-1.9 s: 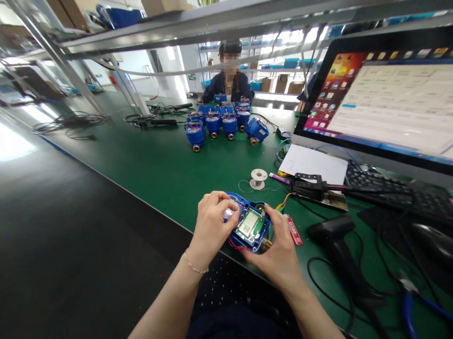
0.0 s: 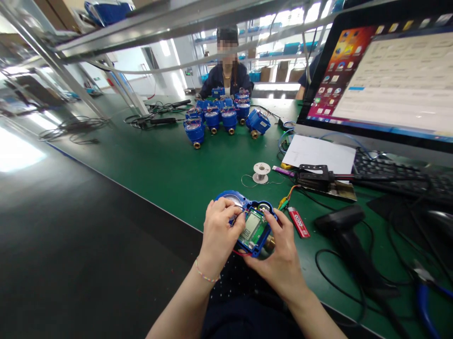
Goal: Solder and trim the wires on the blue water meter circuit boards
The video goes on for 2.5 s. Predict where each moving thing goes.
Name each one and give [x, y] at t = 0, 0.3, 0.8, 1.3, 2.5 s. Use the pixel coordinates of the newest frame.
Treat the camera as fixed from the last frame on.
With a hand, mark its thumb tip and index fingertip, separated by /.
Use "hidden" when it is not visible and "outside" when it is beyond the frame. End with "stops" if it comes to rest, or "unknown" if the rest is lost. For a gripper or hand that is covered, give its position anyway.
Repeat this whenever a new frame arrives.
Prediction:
blue water meter with seated circuit board: [246, 224] [246, 224] [247, 216] stops
left hand: [241, 214]/[244, 216] [242, 213]/[247, 215] [214, 210]/[212, 206] [221, 217]/[223, 205] [240, 236]/[230, 208]
right hand: [247, 245]/[265, 213] [247, 245]/[265, 214] [249, 237]/[272, 205] [250, 236]/[274, 204] [252, 241]/[275, 205]

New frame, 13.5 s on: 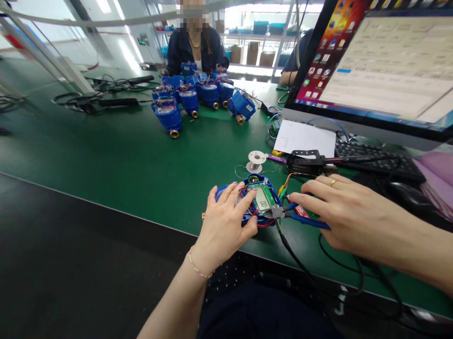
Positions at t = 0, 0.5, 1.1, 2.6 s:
right hand: [327, 217]/[294, 204] [321, 207]/[292, 201] [316, 199]/[292, 196] [315, 204]/[294, 200]

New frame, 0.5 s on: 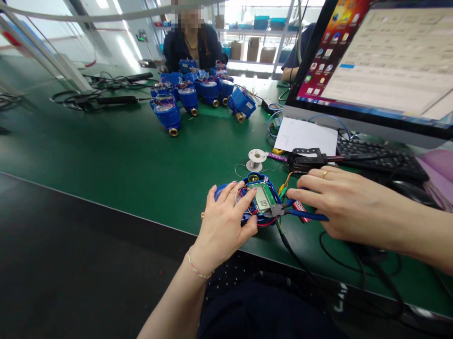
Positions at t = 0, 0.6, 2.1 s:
right hand: [323, 207]/[292, 201] [317, 198]/[293, 195] [317, 204]/[295, 199]

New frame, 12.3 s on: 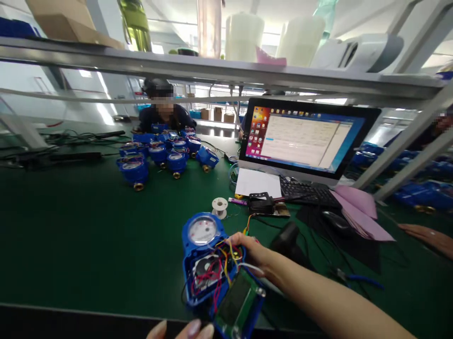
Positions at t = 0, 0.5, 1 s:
right hand: [230, 240]/[222, 253] [216, 242]/[216, 247] [294, 209]/[298, 211]

